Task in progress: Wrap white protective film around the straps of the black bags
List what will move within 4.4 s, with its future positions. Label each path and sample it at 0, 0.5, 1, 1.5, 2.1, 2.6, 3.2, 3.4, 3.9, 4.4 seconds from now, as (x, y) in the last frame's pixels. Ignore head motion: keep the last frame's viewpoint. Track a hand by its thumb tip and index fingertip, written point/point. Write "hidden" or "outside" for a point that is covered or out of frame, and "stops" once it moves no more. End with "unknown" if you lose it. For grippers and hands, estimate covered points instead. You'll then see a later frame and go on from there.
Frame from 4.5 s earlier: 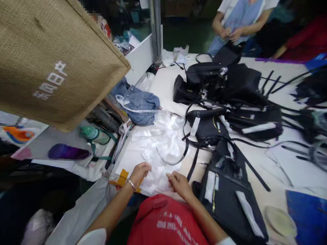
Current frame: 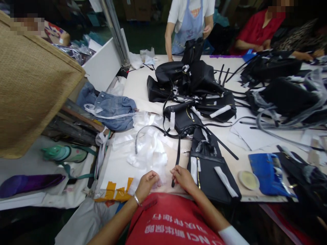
translucent white film sleeve: (159, 182) (158, 182) (153, 181) (150, 181) (153, 178) (157, 175) (160, 177) (162, 177) (166, 174) (167, 169)
left hand: (159, 177)/(158, 181) (157, 177)/(157, 180) (152, 176)/(151, 179) (148, 175)/(147, 178) (153, 171)/(152, 174) (160, 177)/(158, 170) (163, 172)/(162, 173) (165, 173)/(163, 174) (168, 169)/(165, 171) (169, 162)/(167, 163)
right hand: (170, 171)/(171, 175) (164, 177)/(163, 179) (174, 169)/(175, 164) (171, 159)/(179, 149) (167, 160)/(176, 148) (170, 159)/(179, 148) (172, 161)/(182, 149) (172, 164)/(182, 152) (175, 157)/(175, 150) (172, 152)/(176, 144)

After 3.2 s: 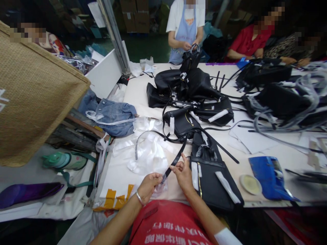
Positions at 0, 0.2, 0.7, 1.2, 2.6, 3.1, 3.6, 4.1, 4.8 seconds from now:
black bag with gold zipper: hidden hidden (195, 115) (195, 115) hidden (206, 92) stops
translucent white film sleeve: (161, 182) (164, 183) (167, 180) (168, 175) (162, 165) (161, 159) (162, 157) (166, 154) (159, 167)
left hand: (164, 178)/(163, 178) (167, 179)/(164, 179) (169, 174)/(166, 176) (170, 167)/(168, 169) (162, 154)/(160, 159) (159, 151)/(159, 152) (161, 151)/(161, 151) (167, 147)/(167, 147) (146, 132)/(146, 134)
right hand: (173, 166)/(182, 154) (173, 169)/(182, 157) (176, 162)/(176, 155) (173, 157)/(176, 149) unknown

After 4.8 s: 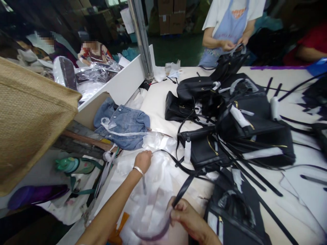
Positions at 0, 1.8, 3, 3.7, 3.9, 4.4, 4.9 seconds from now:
translucent white film sleeve: (156, 225) outside outside outside outside outside outside
right hand: (172, 217)/(170, 213) outside outside outside outside outside outside

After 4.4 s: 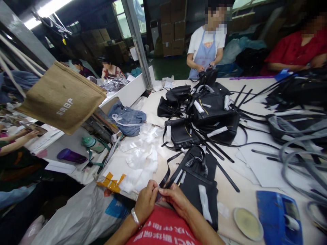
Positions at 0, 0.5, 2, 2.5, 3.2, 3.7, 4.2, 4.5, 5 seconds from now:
translucent white film sleeve: (158, 196) (159, 195) (167, 191) (170, 189) (175, 188) (175, 184) (177, 184) (181, 179) (181, 170)
left hand: (157, 188)/(158, 190) (158, 187)/(158, 192) (166, 184)/(165, 189) (168, 181)/(168, 185) (170, 180)/(169, 186) (171, 178)/(171, 183) (175, 177)/(175, 181) (175, 175)/(174, 179) (178, 167)/(178, 170)
right hand: (161, 189)/(161, 186) (169, 174)/(168, 175) (174, 177)/(171, 175) (176, 182)/(176, 184) (185, 175)/(181, 176) (183, 177)/(183, 182) (183, 179)/(181, 184) (196, 167)/(193, 166) (187, 166)/(183, 164)

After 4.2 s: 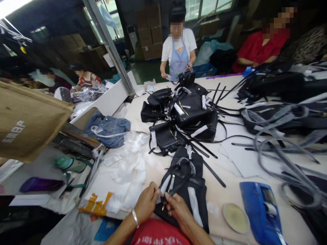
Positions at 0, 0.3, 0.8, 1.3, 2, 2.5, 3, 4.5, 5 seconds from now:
translucent white film sleeve: (161, 197) (164, 190) (166, 179) (172, 172) (176, 169) (178, 168) (179, 167) (183, 165) (185, 165)
left hand: (158, 189)/(159, 194) (158, 187)/(158, 191) (162, 177)/(163, 180) (169, 167)/(169, 169) (174, 162)/(174, 164) (176, 161)/(175, 164) (177, 162)/(177, 164) (181, 162)/(180, 162) (181, 163)/(181, 163)
right hand: (168, 190)/(167, 195) (178, 174)/(176, 173) (170, 173)/(167, 173) (180, 162)/(178, 161) (178, 163)/(178, 164) (183, 161)/(183, 162) (188, 160)/(184, 156) (188, 163)/(184, 161) (188, 162)/(185, 157)

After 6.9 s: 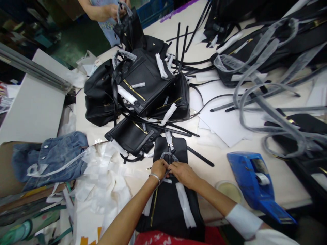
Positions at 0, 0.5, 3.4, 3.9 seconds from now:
black bag with gold zipper: (170, 197) (170, 197) hidden (266, 6)
black bag with gold zipper: (143, 82) (143, 82) (146, 82) (147, 87)
translucent white film sleeve: (168, 171) (162, 176) hidden hidden
left hand: (167, 166)/(168, 167) (165, 166)/(167, 164) (141, 103)/(136, 105) (137, 97)/(136, 100)

